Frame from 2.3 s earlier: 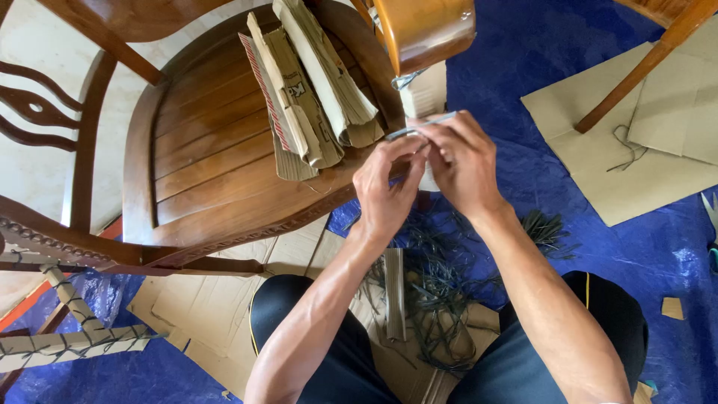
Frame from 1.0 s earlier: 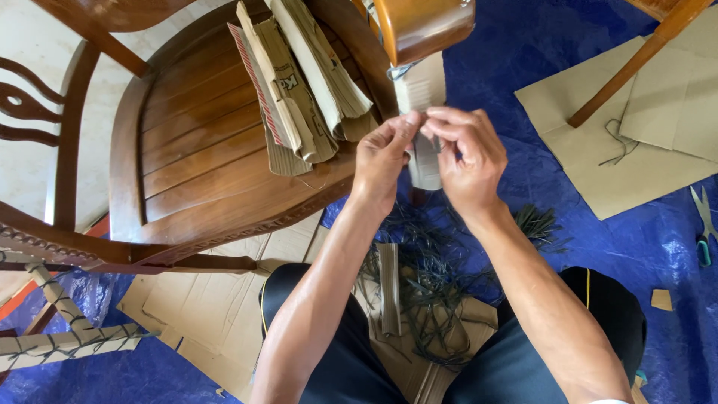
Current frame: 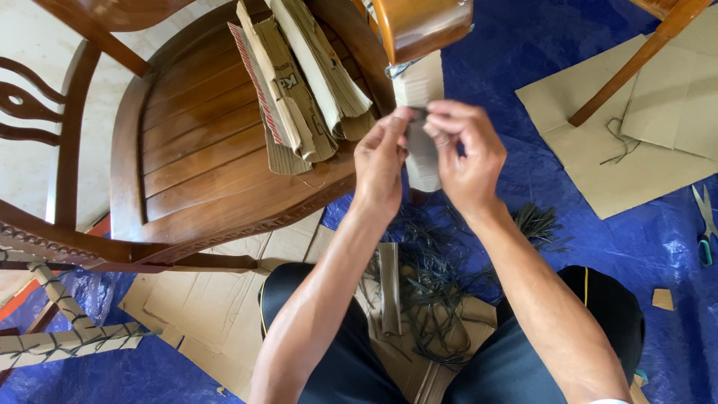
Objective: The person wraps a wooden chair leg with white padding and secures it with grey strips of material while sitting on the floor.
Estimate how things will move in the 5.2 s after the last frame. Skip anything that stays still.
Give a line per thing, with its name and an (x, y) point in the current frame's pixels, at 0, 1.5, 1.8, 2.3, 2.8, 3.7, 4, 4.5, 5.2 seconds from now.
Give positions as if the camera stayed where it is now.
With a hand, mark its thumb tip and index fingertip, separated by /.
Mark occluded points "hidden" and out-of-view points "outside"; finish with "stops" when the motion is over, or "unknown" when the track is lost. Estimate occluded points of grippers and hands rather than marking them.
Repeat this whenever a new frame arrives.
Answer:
grey plastic tie strip: (418, 113) (417, 118) (414, 127) (446, 127) (442, 110) (426, 111) stops
left hand: (402, 117)/(410, 125) (356, 94)/(361, 103) (376, 127)/(380, 132) (447, 133)/(443, 107) (410, 128)/(418, 108) (419, 129)/(415, 115) (418, 131)/(417, 116) (423, 133)/(414, 115) (418, 133)/(409, 120)
right hand: (427, 122)/(434, 118) (437, 122)/(438, 115) (433, 127)/(430, 124) (442, 143)/(434, 138) (437, 112)/(438, 110) (426, 130)/(428, 111) (433, 124)/(433, 114) (426, 115)/(427, 125) (425, 121)/(424, 123)

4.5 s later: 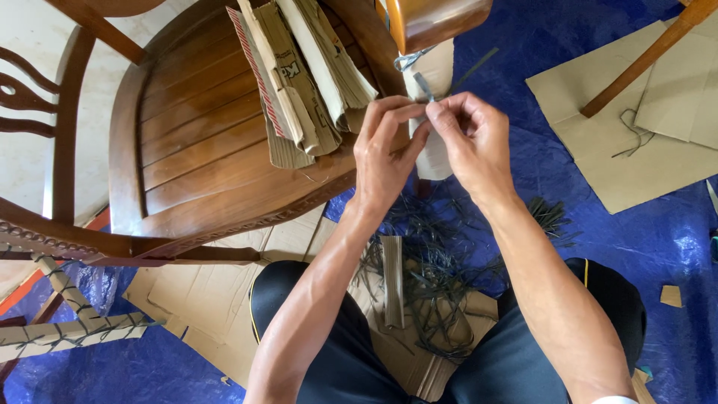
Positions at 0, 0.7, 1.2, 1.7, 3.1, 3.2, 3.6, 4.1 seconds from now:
grey plastic tie strip: (432, 100) (426, 104) (419, 104) (422, 108) hidden hidden hidden (412, 109)
grey plastic tie strip: hidden hidden hidden hidden hidden hidden (360, 198) (414, 187)
left hand: (427, 125)/(418, 106) (422, 125)/(413, 111) (426, 136)/(417, 121) (407, 119)/(394, 111) (377, 226)/(368, 219) (375, 225)/(368, 221) (372, 203)/(365, 194) (411, 187)/(413, 183)
right hand: (431, 106)/(431, 116) (430, 112)/(428, 115) (424, 114)/(427, 106) (458, 95)/(464, 105) (449, 206)/(452, 207) (454, 208)/(458, 208) (453, 198)/(455, 198) (420, 201)/(418, 198)

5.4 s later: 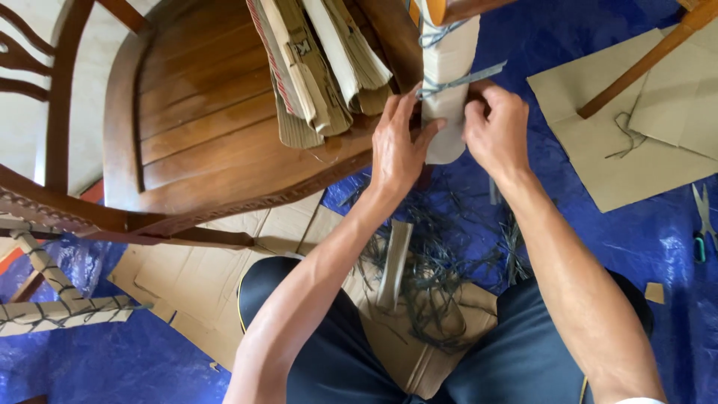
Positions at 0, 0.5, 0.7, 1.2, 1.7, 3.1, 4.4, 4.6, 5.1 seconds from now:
grey plastic tie strip: (471, 112) (462, 119) (463, 120) (410, 121) (435, 133) (430, 133) (436, 117) stops
left hand: (442, 121)/(419, 82) (426, 131)/(417, 89) (407, 134)/(419, 71) (402, 116)/(402, 111) (419, 137)/(413, 137) (432, 149)/(428, 151) (413, 116)/(415, 125) (387, 108)/(401, 112) (382, 101)/(397, 113)
right hand: (474, 100)/(462, 93) (434, 125)/(444, 100) (433, 126)/(443, 97) (430, 132)/(489, 99) (456, 132)/(451, 129) (435, 151)/(431, 145) (459, 122)/(463, 126) (457, 123)/(459, 127) (464, 125)/(467, 130)

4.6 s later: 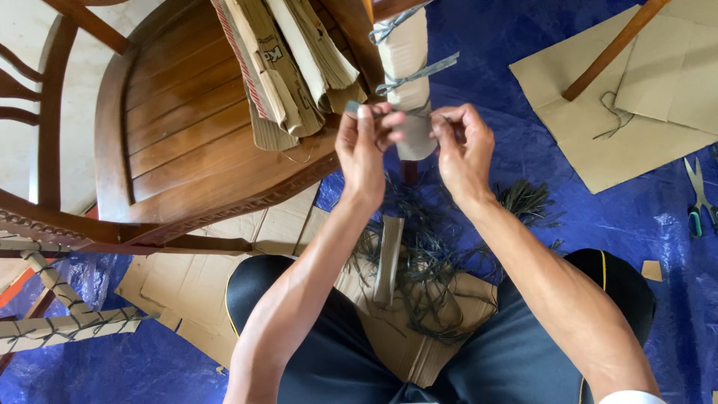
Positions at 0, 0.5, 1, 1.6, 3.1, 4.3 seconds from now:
left hand: (363, 108)/(378, 111) (359, 101)/(374, 112) (411, 129)/(408, 115) (412, 125)/(405, 117) (399, 131)/(405, 112) (399, 129)/(383, 116)
right hand: (434, 118)/(436, 122) (437, 120)/(441, 124) (418, 114)/(424, 113) (421, 121)/(420, 114) (418, 118)/(419, 114) (415, 126)/(419, 124)

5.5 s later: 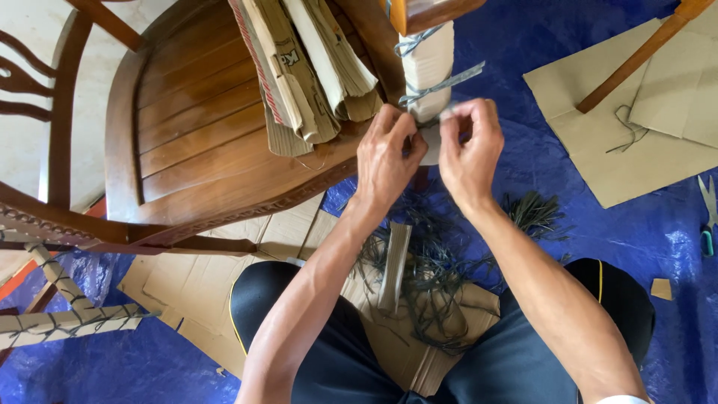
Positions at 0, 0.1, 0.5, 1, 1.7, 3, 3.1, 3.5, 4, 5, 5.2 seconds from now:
right hand: (446, 112)/(454, 120) (478, 85)/(484, 90) outside/(504, 17) outside/(493, 2) outside/(496, 16) (460, 30)/(464, 3) (456, 44)/(468, 5) (455, 68)/(476, 7) (458, 109)/(454, 73) (431, 124)/(439, 112) (424, 108)/(434, 107)

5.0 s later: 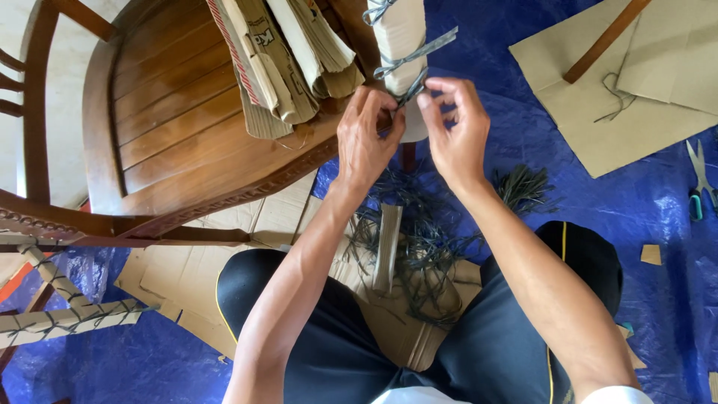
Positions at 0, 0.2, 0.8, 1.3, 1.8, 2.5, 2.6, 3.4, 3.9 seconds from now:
narrow folded cardboard piece: (387, 249) (387, 249) (387, 249) (382, 228) (384, 226) (334, 210) (297, 235) (286, 260) (286, 260)
tied bundle of grey strips: (517, 193) (517, 193) (517, 193) (517, 193) (517, 193) (517, 193) (517, 193) (517, 193) (522, 208)
left hand: (399, 111)/(390, 107) (398, 111)/(387, 107) (393, 126)/(385, 115) (387, 227)/(373, 211) (391, 237)/(382, 224) (337, 230)/(328, 224) (302, 236)/(294, 233) (333, 243)/(319, 236) (378, 257)/(370, 244)
right hand: (421, 97)/(428, 83) (412, 80)/(423, 78) (460, 80)/(470, 77) (478, 142)/(483, 145) (473, 148)/(476, 149) (417, 202)/(422, 193) (410, 212)/(414, 203) (523, 197)/(529, 201) (507, 215)/(516, 198)

